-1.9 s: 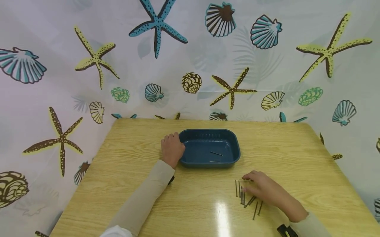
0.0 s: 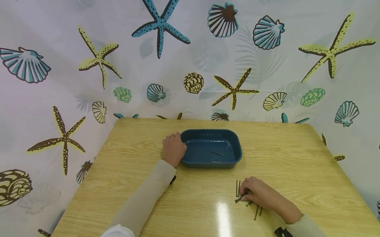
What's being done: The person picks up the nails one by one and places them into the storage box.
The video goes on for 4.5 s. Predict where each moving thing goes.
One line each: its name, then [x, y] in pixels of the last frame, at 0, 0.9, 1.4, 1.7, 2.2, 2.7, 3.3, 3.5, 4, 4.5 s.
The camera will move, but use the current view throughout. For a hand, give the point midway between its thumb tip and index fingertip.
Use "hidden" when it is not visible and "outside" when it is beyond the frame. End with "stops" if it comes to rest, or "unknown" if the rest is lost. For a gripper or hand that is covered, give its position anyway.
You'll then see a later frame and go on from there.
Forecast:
dark metal nail: hidden hidden [243, 183] [241, 175] [239, 164] [231, 154] [220, 146] [218, 146] [215, 150] [210, 152]
right hand: [240, 194] [239, 191] [242, 181] [243, 174] [241, 164] [233, 154] [221, 146] [220, 146] [216, 147] [210, 150]

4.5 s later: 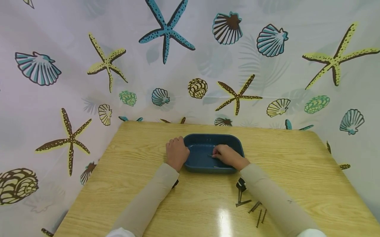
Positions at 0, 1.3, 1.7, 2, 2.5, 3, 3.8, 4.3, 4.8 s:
right hand: [213, 154] [215, 154] [214, 151] [216, 149] [222, 160] [229, 180] [238, 190] stops

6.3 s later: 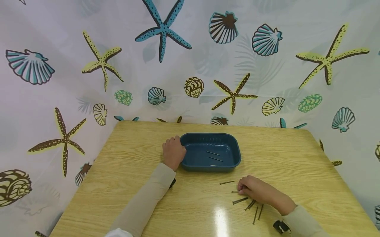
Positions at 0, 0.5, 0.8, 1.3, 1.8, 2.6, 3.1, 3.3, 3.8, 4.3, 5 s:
dark metal nail: [237, 192] [238, 186] [239, 178] [237, 167] [230, 158] [217, 159] [214, 162] stops
right hand: [238, 188] [239, 182] [240, 175] [237, 165] [231, 158] [217, 158] [213, 159] stops

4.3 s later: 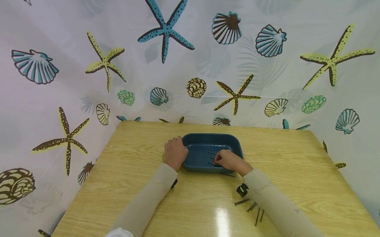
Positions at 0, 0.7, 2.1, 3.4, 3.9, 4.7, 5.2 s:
right hand: [215, 161] [214, 161] [228, 162] [242, 196] stops

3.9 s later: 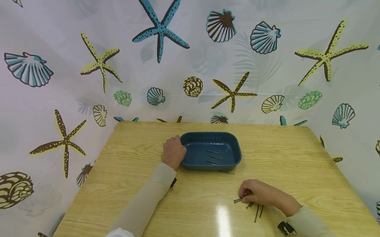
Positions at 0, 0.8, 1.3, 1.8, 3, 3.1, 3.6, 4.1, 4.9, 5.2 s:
dark metal nail: [240, 199] [240, 200] [239, 199] [239, 192] [231, 169] [230, 166] [223, 156] [219, 151] [215, 148] [213, 148]
right hand: [240, 195] [240, 195] [240, 193] [239, 188] [232, 167] [231, 165] [224, 155] [219, 150] [216, 147] [215, 146]

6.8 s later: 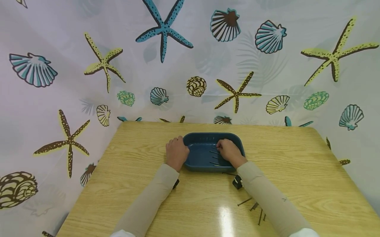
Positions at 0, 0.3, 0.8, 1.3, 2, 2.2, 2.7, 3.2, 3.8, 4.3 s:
dark metal nail: [229, 173] [229, 173] [229, 173] [229, 173] [229, 173] [229, 173] [229, 173] [229, 174] [229, 183] [230, 187]
right hand: [217, 147] [218, 147] [216, 141] [229, 140] [251, 155] [249, 161] [239, 172] [233, 175] [230, 179] [229, 184]

